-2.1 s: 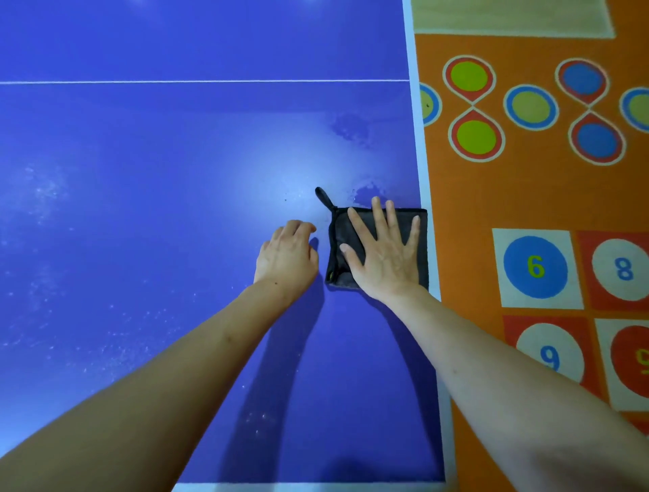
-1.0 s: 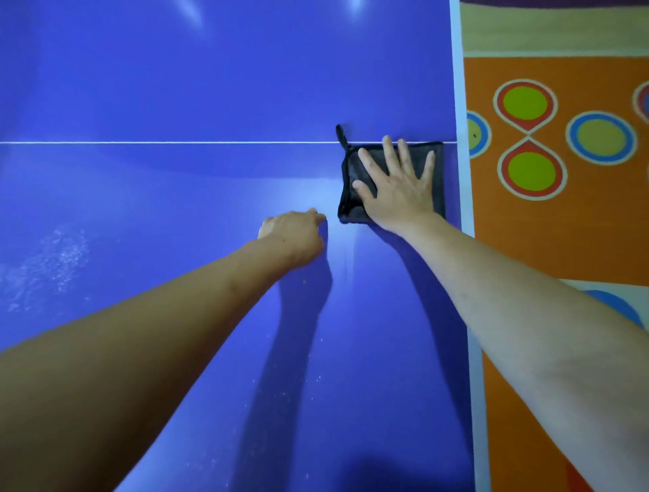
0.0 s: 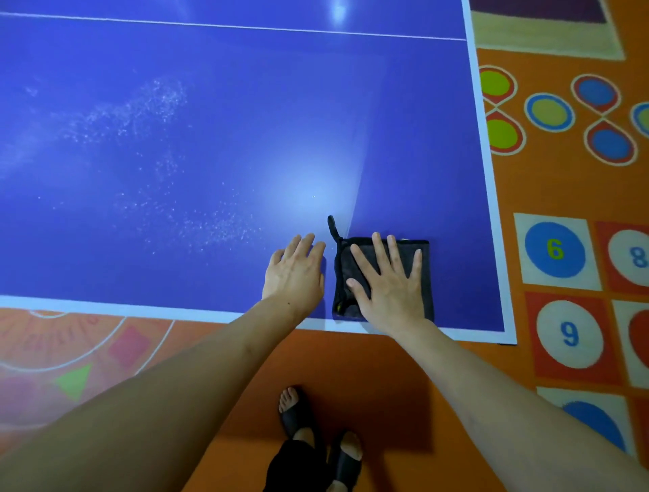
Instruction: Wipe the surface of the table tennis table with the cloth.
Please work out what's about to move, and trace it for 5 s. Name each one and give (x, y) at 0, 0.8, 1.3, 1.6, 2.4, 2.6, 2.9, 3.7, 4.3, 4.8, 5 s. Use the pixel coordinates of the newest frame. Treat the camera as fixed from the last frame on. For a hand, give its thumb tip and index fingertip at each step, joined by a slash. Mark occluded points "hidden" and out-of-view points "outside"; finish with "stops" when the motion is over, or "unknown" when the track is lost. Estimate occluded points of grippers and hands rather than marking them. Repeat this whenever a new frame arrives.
dark gray cloth with hanging loop: (383, 280) (356, 261) (360, 168) (358, 96) (345, 69) (329, 105) (304, 192) (264, 312) (269, 199) (280, 92) (281, 59)
left hand: (314, 267)/(318, 239) (282, 255)/(287, 230) (285, 167)/(289, 154) (294, 106)/(299, 97) (285, 88)/(288, 83) (267, 126)/(270, 116) (230, 200)/(233, 187) (183, 299)/(185, 275) (187, 205)/(193, 186) (217, 103)/(225, 92) (218, 79)/(226, 65)
right hand: (353, 277)/(359, 244) (328, 250)/(334, 222) (336, 158)/(342, 136) (337, 86)/(342, 69) (321, 60)/(327, 45) (304, 98)/(310, 81) (275, 186)/(283, 163) (235, 303)/(242, 271) (245, 187)/(253, 163) (257, 79)/(266, 63) (259, 46)/(267, 33)

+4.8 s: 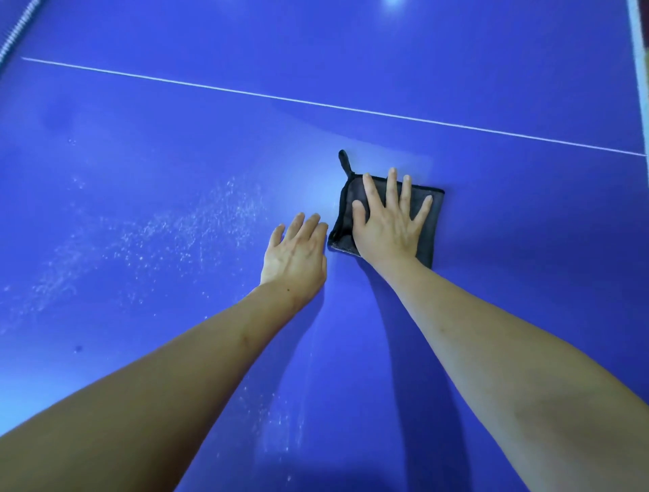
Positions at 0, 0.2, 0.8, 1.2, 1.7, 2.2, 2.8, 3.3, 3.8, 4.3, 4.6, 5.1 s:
dark gray cloth with hanging loop: (387, 220) (390, 165) (381, 155) (346, 259) (280, 485) outside (278, 382) (312, 212) (320, 130) (278, 217) (239, 321) outside
left hand: (312, 247)/(320, 223) (312, 203)/(321, 178) (295, 218)/(306, 192) (252, 312)/(263, 287) (183, 469)/(193, 437) outside/(165, 466) (181, 384)/(193, 358) (235, 229)/(241, 214) (232, 183)/(241, 163) (173, 257)/(185, 234) (117, 354)/(134, 326) outside/(77, 459)
right hand: (361, 203)/(372, 176) (364, 149)/(374, 127) (353, 141)/(362, 119) (316, 247)/(326, 216) (247, 469)/(262, 421) outside/(231, 485) (252, 362)/(264, 325) (287, 195)/(298, 170) (292, 113)/(303, 93) (246, 202)/(258, 176) (206, 308)/(221, 275) outside/(147, 449)

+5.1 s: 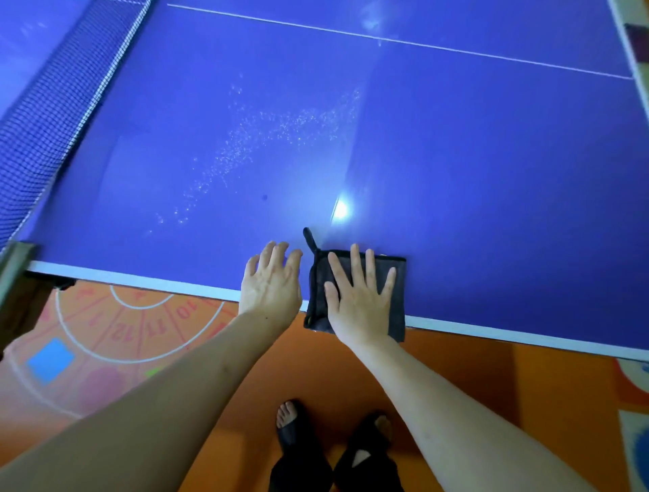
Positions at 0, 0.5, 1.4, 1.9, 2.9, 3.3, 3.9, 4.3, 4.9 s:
dark gray cloth with hanging loop: (357, 293) (362, 315) (420, 215) (423, 146) (416, 65) (448, 80) (421, 63) (481, 74) (616, 100)
left hand: (288, 276)/(290, 257) (301, 303)/(305, 274) (366, 235)/(368, 218) (370, 165)/(371, 150) (377, 97)/(379, 88) (395, 87)/(397, 82) (385, 83)/(386, 81) (437, 94)/(436, 85) (561, 118)/(559, 110)
right hand: (332, 282)/(338, 254) (340, 303)/(342, 273) (399, 201)/(397, 180) (405, 130)/(406, 115) (395, 58)/(394, 49) (432, 72)/(430, 61) (403, 56)/(402, 45) (466, 67)/(464, 56) (602, 91)/(601, 80)

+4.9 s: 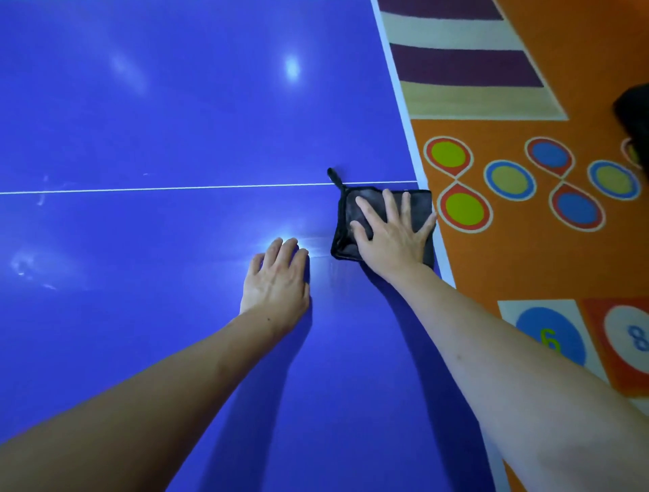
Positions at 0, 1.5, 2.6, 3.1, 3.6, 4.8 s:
dark gray cloth with hanging loop: (384, 226) (223, 270) (254, 311) (14, 339) (154, 377) (296, 462)
left hand: (294, 281)/(299, 263) (111, 342)/(118, 314) (139, 372)/(150, 347) outside (31, 462)/(48, 414) outside/(156, 486)
right hand: (358, 222)/(364, 198) (189, 283)/(190, 252) (210, 313)/(223, 275) outside (112, 401)/(113, 356) (240, 454)/(271, 401)

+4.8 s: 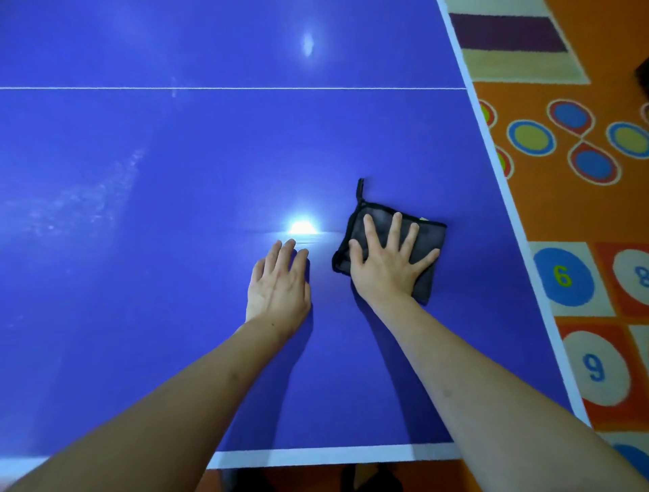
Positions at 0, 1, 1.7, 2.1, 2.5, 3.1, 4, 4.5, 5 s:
dark gray cloth with hanging loop: (391, 251) (240, 290) (524, 324) (477, 345) (290, 338) (78, 407) (394, 433) (579, 452) outside
left hand: (295, 281)/(299, 258) (154, 344)/(154, 313) (455, 354)/(452, 323) (370, 361)/(368, 332) (188, 390)/(192, 362) outside (307, 477)/(305, 443) (487, 475)/(477, 431) outside/(440, 453)
right hand: (355, 241)/(370, 217) (213, 306)/(207, 275) (495, 323)/(497, 290) (439, 335)/(451, 302) (251, 341)/(264, 304) (32, 445)/(34, 402) (379, 465)/(356, 439) (575, 468)/(549, 435) outside/(589, 460)

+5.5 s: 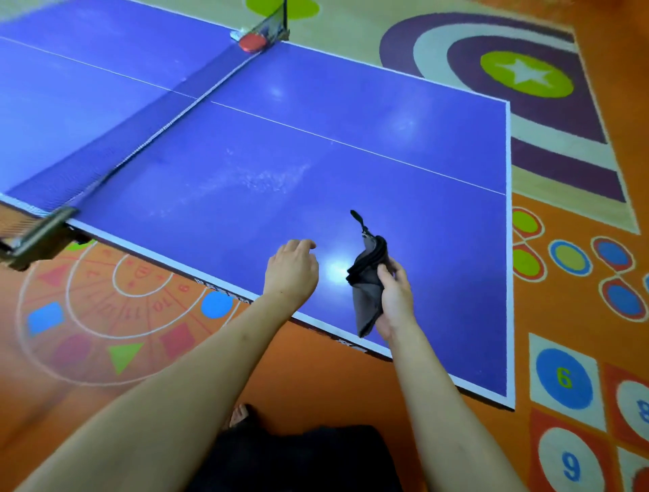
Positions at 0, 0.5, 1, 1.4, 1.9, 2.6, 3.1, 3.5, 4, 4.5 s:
dark gray cloth with hanging loop: (368, 281) (273, 222) (282, 177) (301, 158) (331, 142) (333, 170) (366, 162) (367, 171) (369, 149) (359, 157)
left hand: (308, 254)/(312, 246) (187, 207)/(194, 201) (211, 155)/(217, 151) (242, 133)/(248, 133) (275, 133)/(281, 134) (297, 151)/(301, 151) (319, 156)/(316, 146) (315, 149)/(317, 145) (308, 152)/(316, 145) (300, 138)/(305, 142)
right hand: (379, 268)/(378, 259) (282, 209)/(283, 200) (290, 168)/(292, 162) (308, 151)/(310, 147) (335, 140)/(340, 138) (322, 162)/(328, 159) (357, 153)/(365, 148) (353, 163)/(375, 162) (357, 138)/(376, 137) (349, 148)/(361, 146)

